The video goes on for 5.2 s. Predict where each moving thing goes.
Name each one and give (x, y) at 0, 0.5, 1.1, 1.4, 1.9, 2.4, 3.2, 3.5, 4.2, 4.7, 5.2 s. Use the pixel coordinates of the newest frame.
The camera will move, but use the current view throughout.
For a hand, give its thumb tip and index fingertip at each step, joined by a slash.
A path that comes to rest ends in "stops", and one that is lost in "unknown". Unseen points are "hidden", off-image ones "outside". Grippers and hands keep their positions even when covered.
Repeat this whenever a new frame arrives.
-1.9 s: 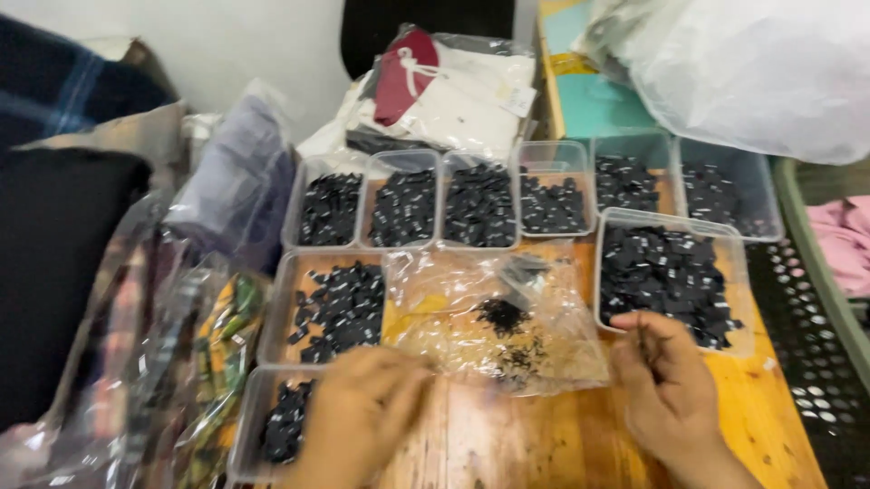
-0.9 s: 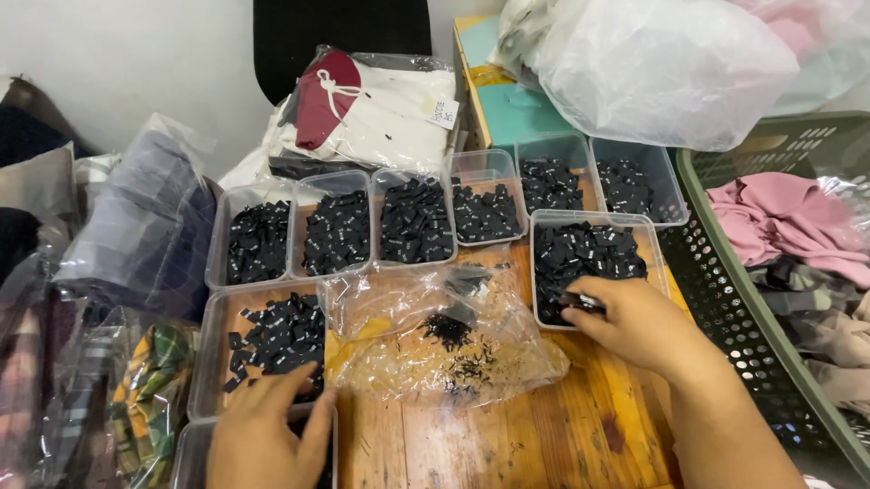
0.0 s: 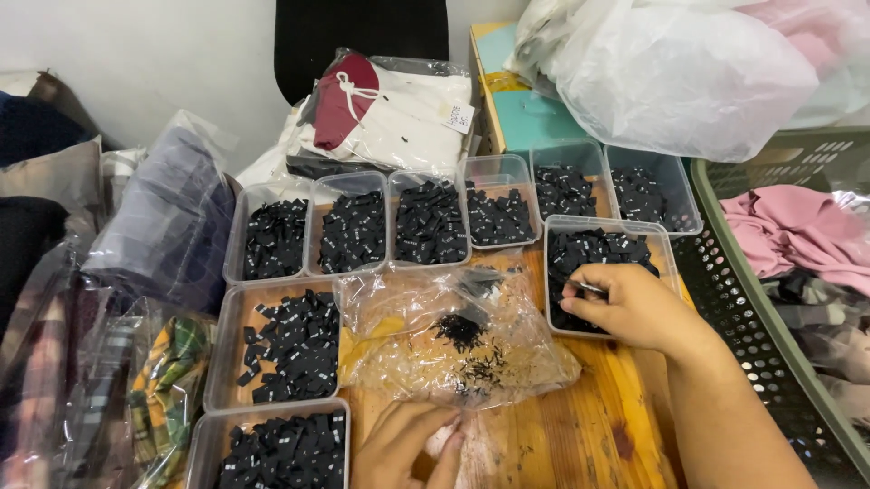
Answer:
black thread snips: (585, 288) (553, 338) (537, 348) (525, 365) (500, 377) (502, 382) (502, 382) (498, 372) (522, 366) (522, 355) (512, 365)
small black fabric label: hidden (510, 352) (491, 360) (480, 363) (472, 371) (475, 377) (475, 377) (479, 371) (488, 367) (475, 367) (462, 366)
left hand: (462, 437)/(463, 411) (501, 386)/(494, 344) (486, 377)/(488, 365) (478, 374)/(480, 365) (462, 369)/(470, 372) (465, 374)/(471, 383) (466, 376)/(472, 385) (470, 372)/(476, 367) (482, 380)/(481, 350) (482, 377)/(485, 358) (460, 370)/(472, 351)
right hand: (562, 302)/(567, 306) (519, 356)/(528, 363) (501, 364)/(503, 367) (497, 370)/(491, 370) (496, 388)/(481, 373) (493, 393)/(482, 380) (493, 392)/(484, 388) (501, 382)/(488, 367) (500, 372)/(495, 366) (514, 369)/(515, 353) (513, 374)/(499, 354)

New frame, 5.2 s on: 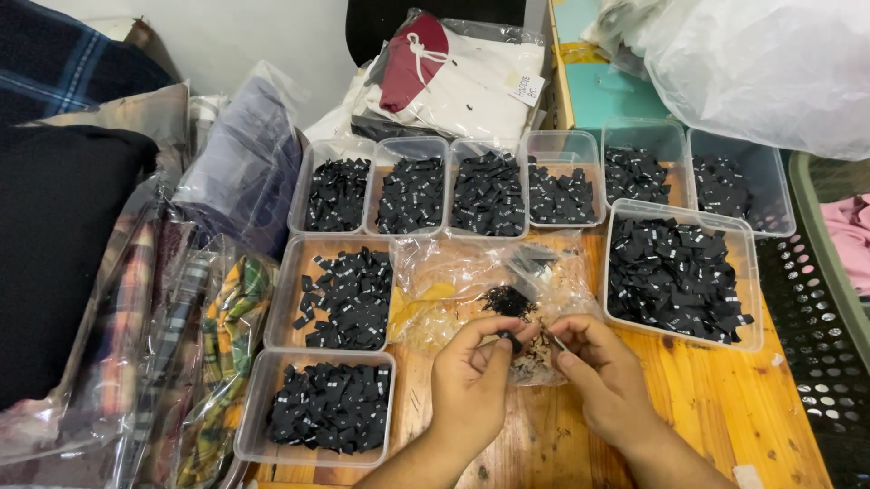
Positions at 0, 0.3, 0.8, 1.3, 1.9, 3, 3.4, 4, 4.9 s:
black thread snips: (560, 345) (565, 347) (569, 346) (581, 342) (547, 332) (555, 352) stops
small black fabric label: (510, 338) (507, 336) (528, 347) (535, 345) (515, 331) (519, 335) (523, 342) stops
left hand: (507, 342)/(522, 324) (506, 339)/(513, 320) (518, 351)/(541, 332) (532, 350)/(537, 333) (515, 339)/(519, 329) (515, 342)/(517, 332) stops
right hand: (560, 354)/(548, 332) (529, 360)/(530, 351) (532, 358)/(534, 361) (544, 351)/(545, 356) (556, 340)/(534, 336) (542, 356)/(542, 343) (539, 359)/(544, 346) stops

